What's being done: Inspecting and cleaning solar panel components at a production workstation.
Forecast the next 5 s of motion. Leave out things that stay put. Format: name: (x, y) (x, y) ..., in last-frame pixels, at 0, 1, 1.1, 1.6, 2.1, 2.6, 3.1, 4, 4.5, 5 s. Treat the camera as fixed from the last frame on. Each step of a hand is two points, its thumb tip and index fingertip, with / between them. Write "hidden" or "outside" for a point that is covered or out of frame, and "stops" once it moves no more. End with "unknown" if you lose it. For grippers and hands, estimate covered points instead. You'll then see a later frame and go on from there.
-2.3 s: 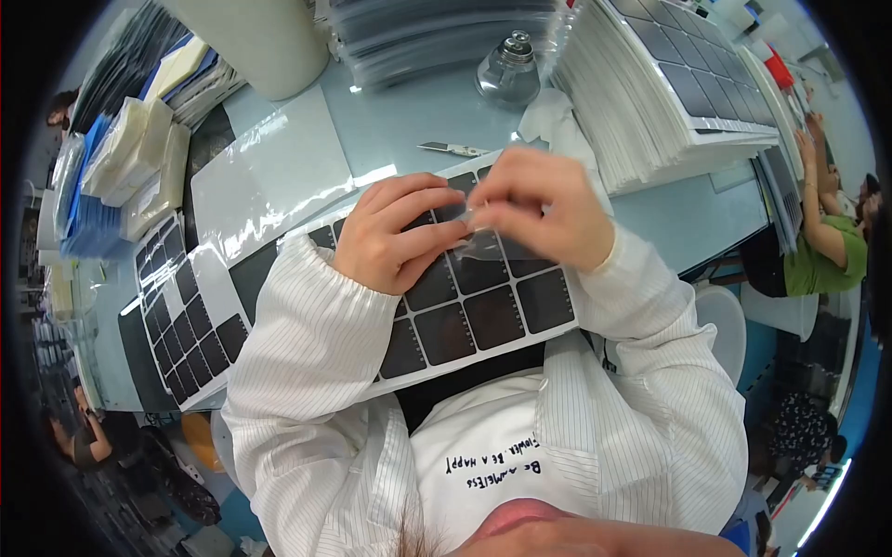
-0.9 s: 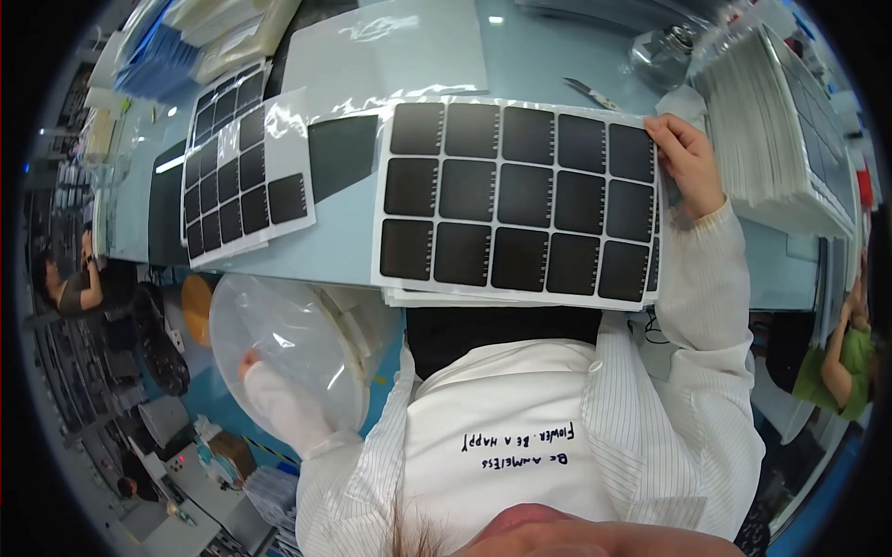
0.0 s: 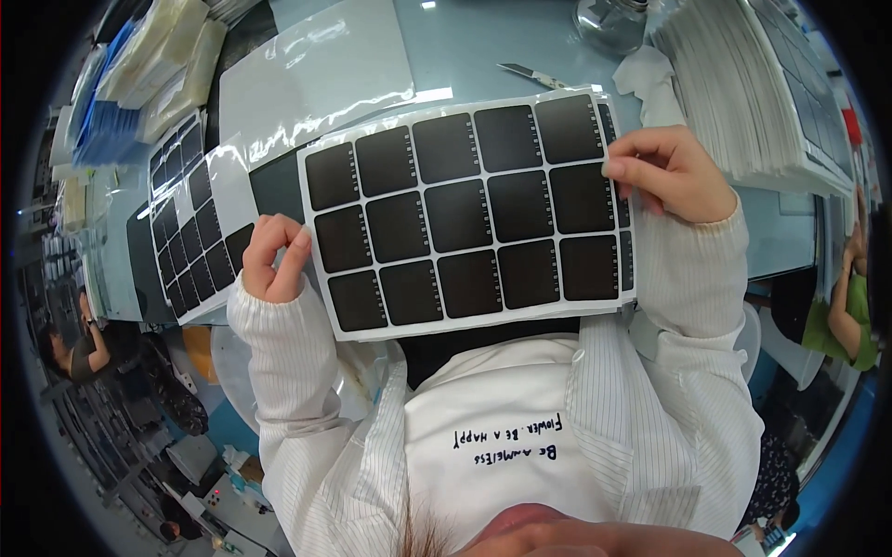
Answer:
white sheet of black square panels: (460, 216) (466, 240) (465, 240) (476, 236) (480, 220) (481, 208) (471, 211) (467, 198) (450, 157) (494, 126)
left hand: (303, 237)/(299, 250) (284, 270)/(282, 289) (284, 271)/(282, 289) (290, 265)/(287, 284) (293, 244)/(292, 267) (290, 233)/(293, 250) (273, 232)/(284, 243) (272, 233)/(278, 244) (232, 248)/(246, 251) (210, 244)/(221, 241)
right hand: (612, 163)/(609, 172) (644, 214)/(663, 236) (644, 214)/(662, 236) (661, 209)/(675, 232) (667, 176)/(682, 203) (668, 156)/(681, 185) (654, 152)/(669, 181) (646, 155)/(655, 184) (680, 144)/(680, 154) (755, 142)/(740, 136)

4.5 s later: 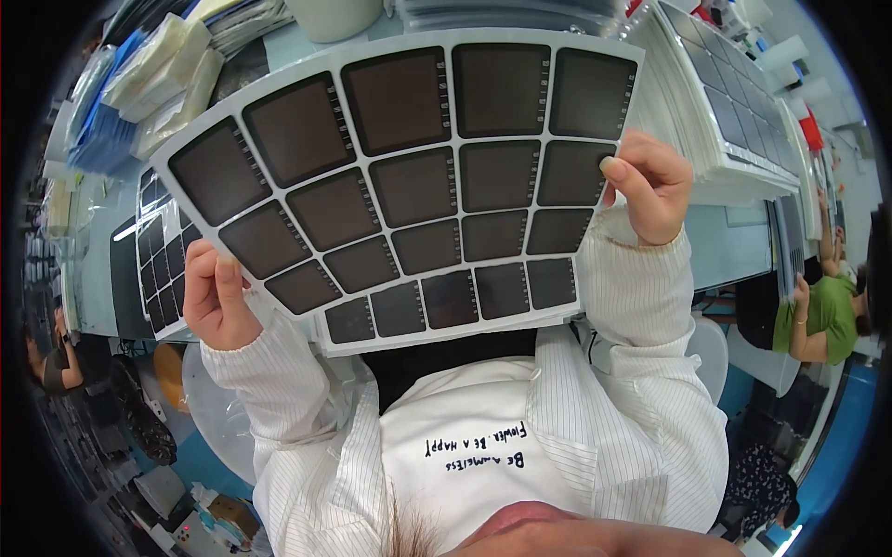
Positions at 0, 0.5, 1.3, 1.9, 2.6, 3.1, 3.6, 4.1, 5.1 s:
white sheet of black square panels: (414, 187) (452, 149) (432, 98) (731, 93) (700, 84) (709, 90) (728, 102) stops
white sheet of black square panels: (446, 283) (446, 283) (446, 283) (446, 283) (446, 283) (446, 283) (446, 283) (446, 283) (447, 239)
clear protective film: (446, 283) (446, 283) (446, 283) (446, 283) (446, 283) (446, 283) (446, 283) (446, 283) (257, 395)
left hand: (224, 258)/(236, 264) (212, 244)/(220, 245) (162, 211)/(178, 208) (681, 42)/(650, 52) (571, 154)/(541, 133) (536, 186)/(535, 140) (536, 182)/(533, 149) (540, 149)/(540, 142) (199, 439)/(210, 436)
right hand: (608, 167)/(610, 176) (672, 153)/(660, 152) (725, 163)/(715, 162) (812, 119)/(802, 116) (779, 102)/(772, 105) (781, 109)/(775, 113) (684, 213)/(685, 207) (542, 132)/(543, 155) (569, 129)/(565, 149)

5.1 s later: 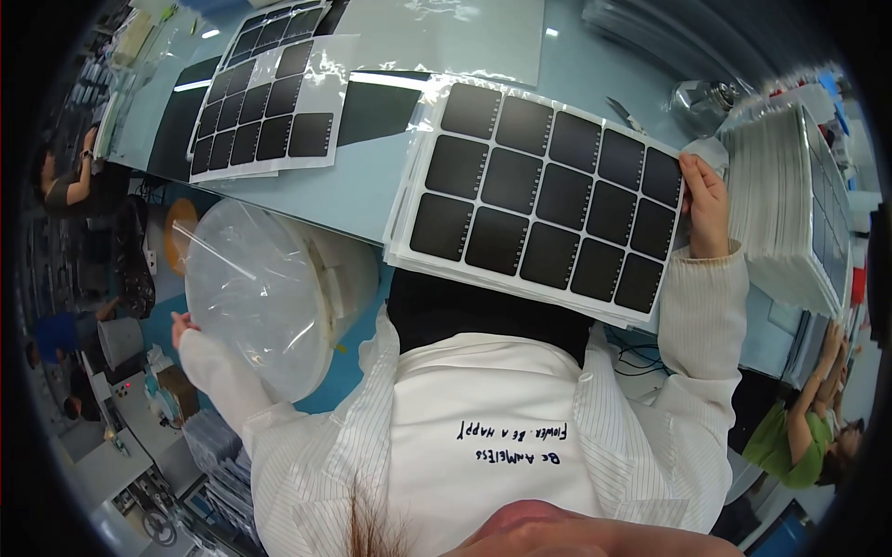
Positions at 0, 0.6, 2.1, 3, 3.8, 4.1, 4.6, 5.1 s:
white sheet of black square panels: (557, 196) (559, 197) (538, 225) (534, 218) (570, 211) (574, 206) (561, 201) (538, 196)
clear protective film: (251, 290) (301, 282) hidden hidden hidden hidden hidden hidden
left hand: (174, 312)/(186, 313) (244, 191)/(245, 192) (372, 166)/(359, 185) (363, 154)/(352, 176) (396, 144)/(384, 168) (401, 140)/(389, 166) (391, 133)/(382, 158) (363, 133)/(363, 151)
right hand: (687, 156)/(676, 171) (689, 172)/(676, 178) (694, 243)/(696, 267) (702, 239)/(696, 260) (723, 224)/(720, 250) (726, 213)/(718, 235) (718, 206)/(716, 232) (704, 209)/(706, 235)

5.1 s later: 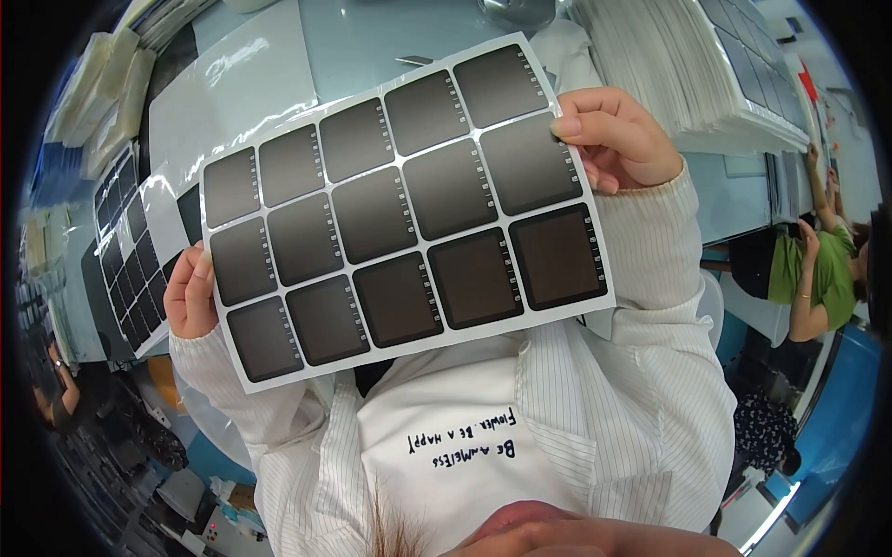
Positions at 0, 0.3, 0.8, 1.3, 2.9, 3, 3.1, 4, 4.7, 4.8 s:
white sheet of black square panels: (372, 214) (367, 185) (360, 136) (423, 48) (712, 34) (713, 35) (717, 36) (749, 41) stops
clear protective film: hidden hidden (400, 221) (400, 221) (400, 221) (400, 221) (400, 221) (400, 221) (431, 196) (396, 206)
left hand: (202, 262)/(212, 276) (202, 265)/(209, 283) (152, 280)/(158, 293) (98, 269)/(106, 276) (492, 137)/(492, 77) (491, 137)/(491, 77) (488, 137)/(490, 77) (492, 98)/(497, 89) (440, 210)/(437, 205) (392, 254)/(387, 252)
right hand: (561, 125)/(581, 155) (565, 126)/(577, 150) (665, 102)/(657, 122) (785, 106)/(768, 102) (795, 57)/(785, 58) (796, 58)/(785, 59) (796, 58)/(786, 58) (521, 66)/(522, 59) (506, 71)/(513, 92) (508, 70)/(515, 91)

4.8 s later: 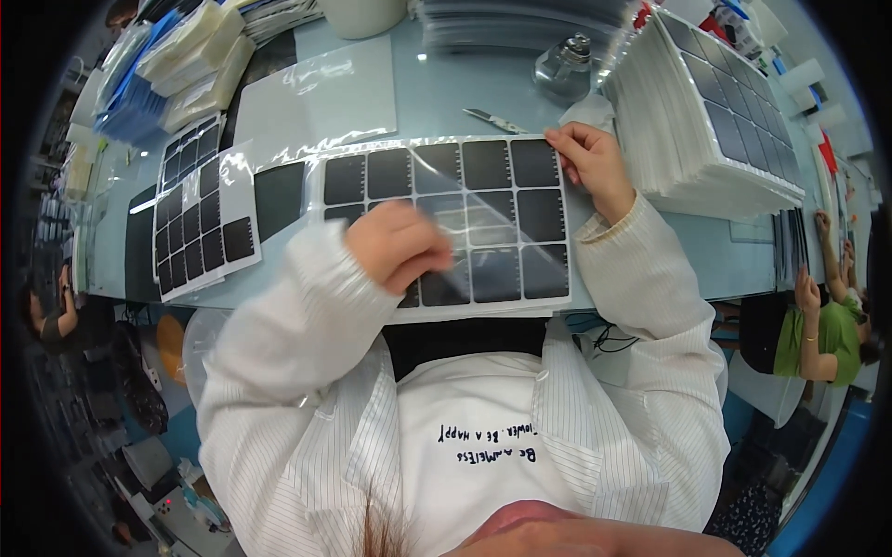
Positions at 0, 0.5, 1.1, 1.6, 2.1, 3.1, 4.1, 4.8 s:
white sheet of black square panels: (440, 223) (436, 226) (446, 225) (431, 233) (439, 226) (436, 262) (462, 241) (450, 222)
clear protective film: (449, 223) (245, 393) (246, 384) (220, 376) (220, 376) hidden hidden hidden
left hand: (439, 259)/(436, 254) (150, 419)/(155, 413) (174, 378)/(174, 371) (300, 255)/(296, 242) (310, 243)/(307, 244) (281, 262)/(274, 284) (298, 241)/(294, 265) (286, 222)/(287, 248)
right hand: (551, 132)/(555, 150) (560, 132)/(563, 150) (577, 128)/(570, 136) (583, 173)/(581, 181) (575, 193)/(576, 206) (600, 214)/(617, 237) (626, 194)/(640, 218) (615, 169)/(629, 194)

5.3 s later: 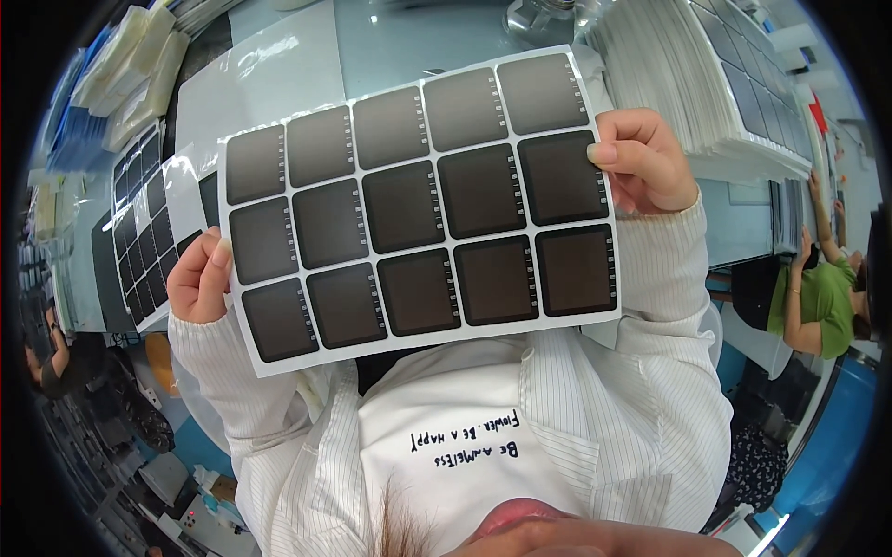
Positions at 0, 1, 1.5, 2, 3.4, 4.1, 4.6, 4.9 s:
white sheet of black square panels: (403, 207) (395, 122) (432, 51) (552, 66) (732, 68) (760, 83) (745, 70) (745, 70)
left hand: (219, 246)/(225, 274) (168, 250)/(172, 254) (117, 232)/(128, 231) (187, 167)/(180, 190) (522, 125)/(527, 98) (501, 116)/(521, 88) (498, 107)/(513, 94) (510, 114)/(528, 103)
right hand: (594, 149)/(617, 173) (661, 126)/(652, 137) (752, 116)/(739, 119) (791, 179)/(780, 182) (796, 77)/(786, 83) (795, 123)/(782, 123) unknown

